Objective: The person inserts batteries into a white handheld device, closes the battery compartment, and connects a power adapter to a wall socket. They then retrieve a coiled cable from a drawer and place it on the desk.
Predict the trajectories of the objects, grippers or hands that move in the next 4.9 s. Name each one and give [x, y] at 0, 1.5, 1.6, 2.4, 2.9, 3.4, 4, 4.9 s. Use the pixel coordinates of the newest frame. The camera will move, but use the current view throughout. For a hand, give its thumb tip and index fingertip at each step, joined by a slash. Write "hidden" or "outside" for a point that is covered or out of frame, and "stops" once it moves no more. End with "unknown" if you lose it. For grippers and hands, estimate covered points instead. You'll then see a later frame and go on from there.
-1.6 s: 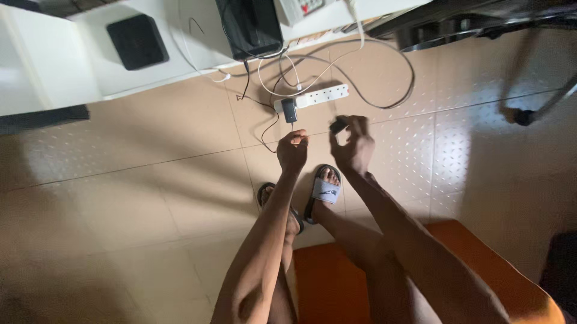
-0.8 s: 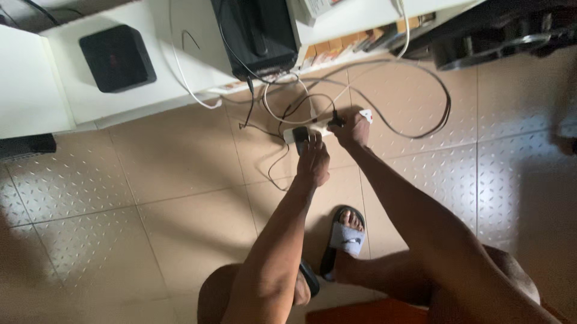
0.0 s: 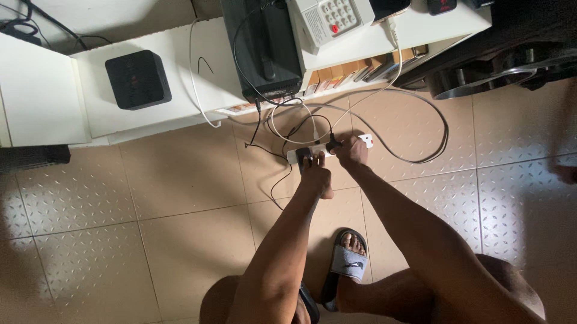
left hand: [324, 194]/[322, 181] [337, 178]/[335, 159] [335, 187]/[338, 169] unknown
right hand: [334, 150]/[338, 140] [338, 157]/[338, 155] [343, 168]/[337, 167] unknown

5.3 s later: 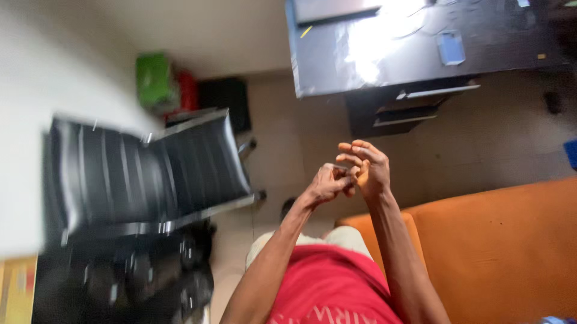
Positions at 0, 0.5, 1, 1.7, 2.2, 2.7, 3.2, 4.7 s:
desk drawer with silver handle: [406, 117] [406, 117] hidden hidden hidden [397, 117] [401, 119] [407, 149]
left hand: [355, 178]/[355, 183] [395, 117]/[395, 116] [458, 58]/[457, 61] [425, 44]/[421, 44] [449, 112]/[442, 115] [438, 140]/[435, 139] [440, 140]/[436, 140] [447, 178]/[424, 180]
right hand: [357, 149]/[355, 143] [411, 93]/[409, 91] [472, 43]/[466, 43] [455, 28]/[447, 30] [450, 112]/[439, 113] [416, 132]/[407, 129] [416, 137]/[405, 129] [415, 165]/[402, 162]

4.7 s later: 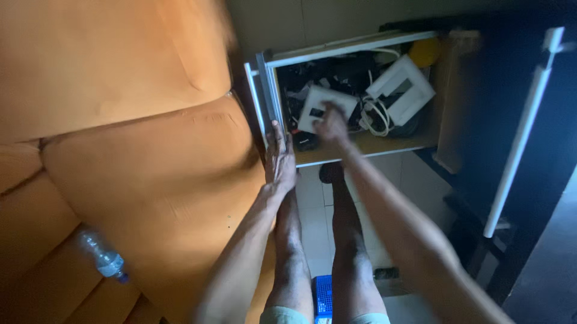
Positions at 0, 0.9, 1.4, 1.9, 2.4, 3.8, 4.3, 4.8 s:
desk drawer with silver handle: [347, 103] [349, 111] [348, 111] [351, 111] [344, 108] [370, 153] stops
white foam packing piece: [326, 110] [353, 109] [414, 85] [419, 97] stops
left hand: [289, 168]/[284, 133] [286, 181]/[284, 140] [286, 182]/[290, 141] [286, 180]/[288, 149] [287, 183]/[287, 151] outside outside outside
right hand: [315, 123]/[322, 102] [349, 141]/[352, 135] [392, 114]/[403, 106] [318, 125]/[324, 107] [309, 115]/[314, 93] outside outside outside

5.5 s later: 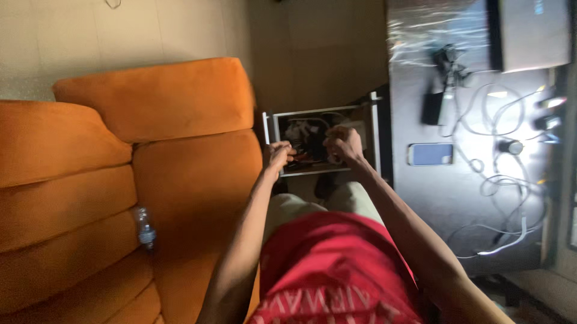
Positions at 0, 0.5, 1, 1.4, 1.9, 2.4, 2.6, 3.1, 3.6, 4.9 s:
desk drawer with silver handle: [317, 141] [319, 145] [322, 140] [323, 142] [318, 144] [323, 142] [326, 143] [348, 136] hidden hidden
small black adapter with thin coiled cable: hidden hidden hidden hidden [311, 149] [331, 146] [340, 147] [358, 150] [372, 158] [458, 199]
left hand: [289, 146]/[291, 145] [275, 177]/[275, 174] [281, 166]/[277, 162] [278, 166]/[269, 158] [278, 169]/[274, 161] [290, 155]/[289, 156] [301, 153]/[301, 157] [348, 146]/[355, 150] [361, 146]/[368, 154] [463, 208]/[456, 205]
right hand: [332, 140]/[328, 136] [303, 157]/[304, 158] [289, 147]/[293, 141] [289, 141]/[297, 140] [314, 149]/[313, 157] [332, 147]/[329, 153] [337, 147]/[335, 155] [356, 151]/[354, 161] [371, 163]/[366, 169] [453, 216]/[458, 213]

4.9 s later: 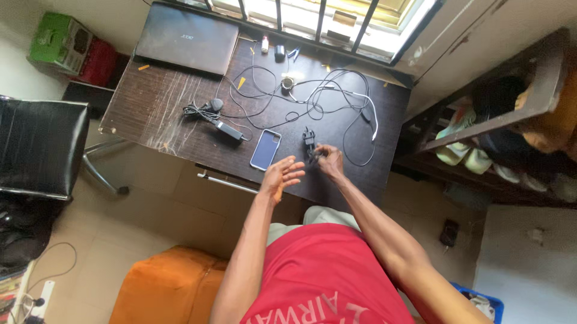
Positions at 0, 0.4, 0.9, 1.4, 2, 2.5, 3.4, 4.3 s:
left hand: [289, 161]/[294, 158] [295, 153]/[297, 153] [297, 149]/[300, 149] [295, 149]/[297, 149] [318, 147]/[321, 148] [314, 150]/[317, 150] [290, 153]/[295, 150] [284, 149]/[287, 135]
right hand: [316, 155]/[316, 150] [328, 155]/[324, 145] [328, 158]/[327, 151] [329, 157]/[329, 151] [353, 171]/[352, 162] [321, 160]/[326, 152] [302, 149]/[304, 149] [296, 145]/[296, 142]

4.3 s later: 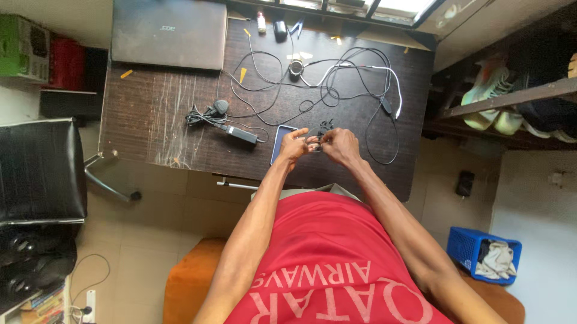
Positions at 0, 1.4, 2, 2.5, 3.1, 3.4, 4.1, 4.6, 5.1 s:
small black adapter with thin coiled cable: [325, 131] [322, 133] [317, 129] [317, 128] [316, 128] [316, 128] [315, 118] [306, 114] [263, 142]
left hand: [308, 147]/[307, 129] [296, 150]/[303, 145] [288, 137]/[290, 132] [285, 142]/[285, 134] [290, 134]/[287, 128] [268, 126]/[258, 124] [269, 150]/[248, 145] [297, 144]/[299, 147] [207, 146]/[218, 141]
right hand: [324, 144]/[322, 140] [328, 137]/[327, 134] [347, 134]/[343, 131] [365, 147]/[362, 141] [325, 143]/[319, 143] [347, 136]/[343, 137] [319, 136]/[315, 115] [296, 125]/[306, 107] [252, 160]/[256, 146]

